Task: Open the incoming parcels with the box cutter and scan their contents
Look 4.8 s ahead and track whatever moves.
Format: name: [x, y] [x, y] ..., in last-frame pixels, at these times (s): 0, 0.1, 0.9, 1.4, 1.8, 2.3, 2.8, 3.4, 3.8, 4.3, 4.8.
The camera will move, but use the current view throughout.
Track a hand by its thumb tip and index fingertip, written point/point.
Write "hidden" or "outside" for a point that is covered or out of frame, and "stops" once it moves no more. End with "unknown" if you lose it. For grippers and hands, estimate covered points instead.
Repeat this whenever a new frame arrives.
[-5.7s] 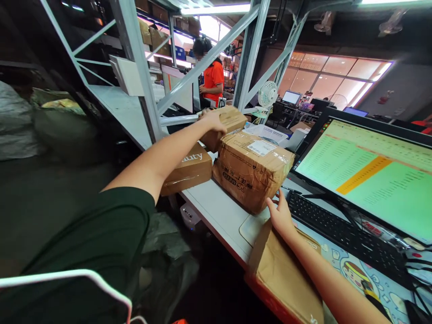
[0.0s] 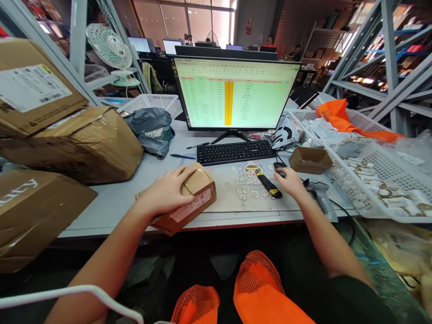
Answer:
small taped cardboard parcel: [184, 199] [182, 199] [184, 199] [191, 193] [191, 192] [189, 193] [184, 197] [163, 192] [182, 191] [182, 190] [180, 196]
black and yellow box cutter: [269, 184] [269, 184] [263, 181] [245, 214] [221, 219] [227, 213] [265, 187] [247, 209] [214, 214] [213, 213] [257, 183]
left hand: [190, 194]/[196, 167] [191, 194]/[196, 167] [186, 200]/[201, 172] [207, 220]/[204, 191] [206, 216]/[201, 190] [205, 216]/[198, 189] [181, 224]/[185, 203] [109, 182]/[126, 176] [192, 223]/[179, 198] [198, 214]/[181, 200] [180, 219]/[174, 195]
right hand: [277, 173]/[277, 170] [263, 165]/[263, 161] [262, 184]/[265, 177] [250, 220]/[242, 206] [229, 226]/[222, 210] [232, 219]/[225, 207] [263, 196]/[261, 185] [248, 214]/[243, 202] [218, 220]/[212, 206] [217, 220]/[211, 206] [255, 186]/[252, 176]

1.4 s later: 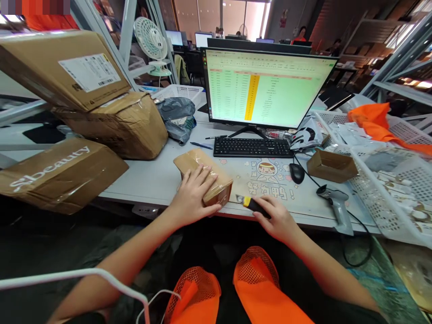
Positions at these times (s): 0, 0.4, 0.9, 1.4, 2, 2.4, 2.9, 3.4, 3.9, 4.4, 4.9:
small taped cardboard parcel: [205, 178] [203, 177] [201, 177] [197, 181] [180, 173] [196, 175] [196, 175] [192, 180] [211, 184] stops
black and yellow box cutter: [252, 204] [229, 204] [235, 200] [276, 183] [255, 201] [224, 199] [222, 197] [267, 179] [232, 183] [228, 178] [277, 183]
left hand: [217, 203]/[217, 177] [216, 199]/[215, 176] [215, 200]/[212, 174] [194, 202]/[200, 184] [140, 156]/[153, 153] [203, 203]/[195, 179] [209, 197]/[196, 181] [193, 197]/[191, 175] [231, 196]/[221, 182] [231, 193]/[220, 184] [223, 195]/[214, 183]
right hand: [256, 211]/[251, 196] [237, 212]/[231, 197] [239, 207]/[235, 194] [273, 192]/[273, 181] [256, 205]/[252, 193] [227, 205]/[222, 192] [226, 204]/[222, 191] [267, 180]/[265, 171] [240, 186]/[238, 179] [234, 177]/[239, 181] [273, 183]/[282, 186]

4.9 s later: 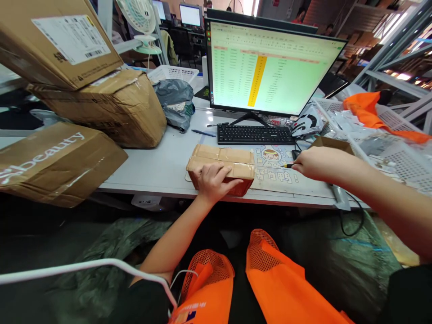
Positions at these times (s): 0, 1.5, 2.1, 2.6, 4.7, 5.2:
small taped cardboard parcel: [221, 170] [222, 165] [208, 163] [221, 174] hidden hidden
gray handheld barcode scanner: [341, 197] [341, 197] [341, 197] [341, 197] [341, 197] [339, 180]
black and yellow box cutter: [291, 166] [276, 173] stops
light blue product box: hidden [217, 156] [210, 158] [223, 172] hidden [197, 162]
left hand: [238, 179]/[227, 168] [212, 184]/[206, 182] [201, 141]/[192, 139] [202, 164]/[208, 159] unknown
right hand: [283, 167]/[291, 169] [255, 151]/[247, 159] [213, 181]/[210, 169] unknown

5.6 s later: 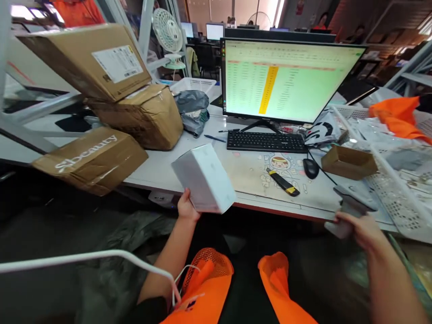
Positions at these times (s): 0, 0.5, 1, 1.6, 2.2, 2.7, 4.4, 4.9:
gray handheld barcode scanner: [350, 210] [298, 215] [314, 204] [333, 192] [294, 196] [339, 183] hidden hidden
light blue product box: [204, 179] [233, 166] [214, 166] [194, 166] [213, 168] [190, 163] hidden hidden
left hand: [190, 186]/[191, 182] [231, 181]/[217, 170] [221, 182]/[200, 178] [204, 180]/[182, 177] [217, 183]/[198, 178] [203, 183]/[175, 180] unknown
right hand: [335, 210]/[339, 208] [291, 229]/[288, 215] unknown

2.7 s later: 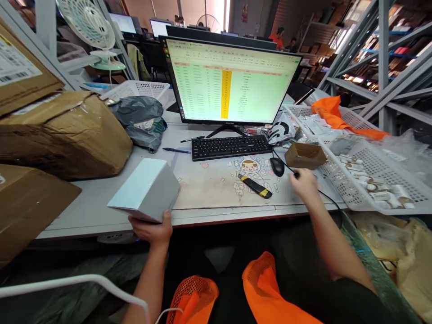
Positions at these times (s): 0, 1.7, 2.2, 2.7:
cardboard parcel with beauty logo: [27, 212] [27, 212] [27, 212] outside
gray handheld barcode scanner: [301, 176] hidden hidden [303, 187]

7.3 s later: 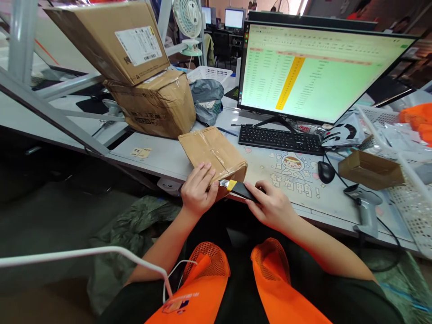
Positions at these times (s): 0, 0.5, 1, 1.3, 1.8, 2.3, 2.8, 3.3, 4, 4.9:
cardboard parcel with beauty logo: [213, 160] [194, 166] [191, 164] [216, 156] [216, 155] [219, 155] [227, 164] [232, 164] [235, 164] [235, 168]
black and yellow box cutter: [238, 189] [304, 188] [286, 194] [259, 194] [251, 176] [283, 169] [251, 165] [227, 157] [300, 171] [316, 185]
left hand: [214, 181]/[216, 171] [159, 173]/[166, 161] [166, 178]/[154, 156] [175, 133]/[181, 133] [225, 168]/[227, 163] [230, 171]/[235, 169] [226, 175]/[221, 158] [239, 169]/[236, 173] [237, 153]/[244, 133] [236, 131]/[231, 139]
right hand: [247, 200]/[242, 184] [306, 193]/[309, 184] [291, 203]/[290, 189] [266, 204]/[262, 189] [258, 184]/[255, 171] [287, 175]/[285, 164] [258, 173]/[253, 163] [230, 164]/[235, 161] [299, 173]/[302, 172] [268, 180]/[272, 168]

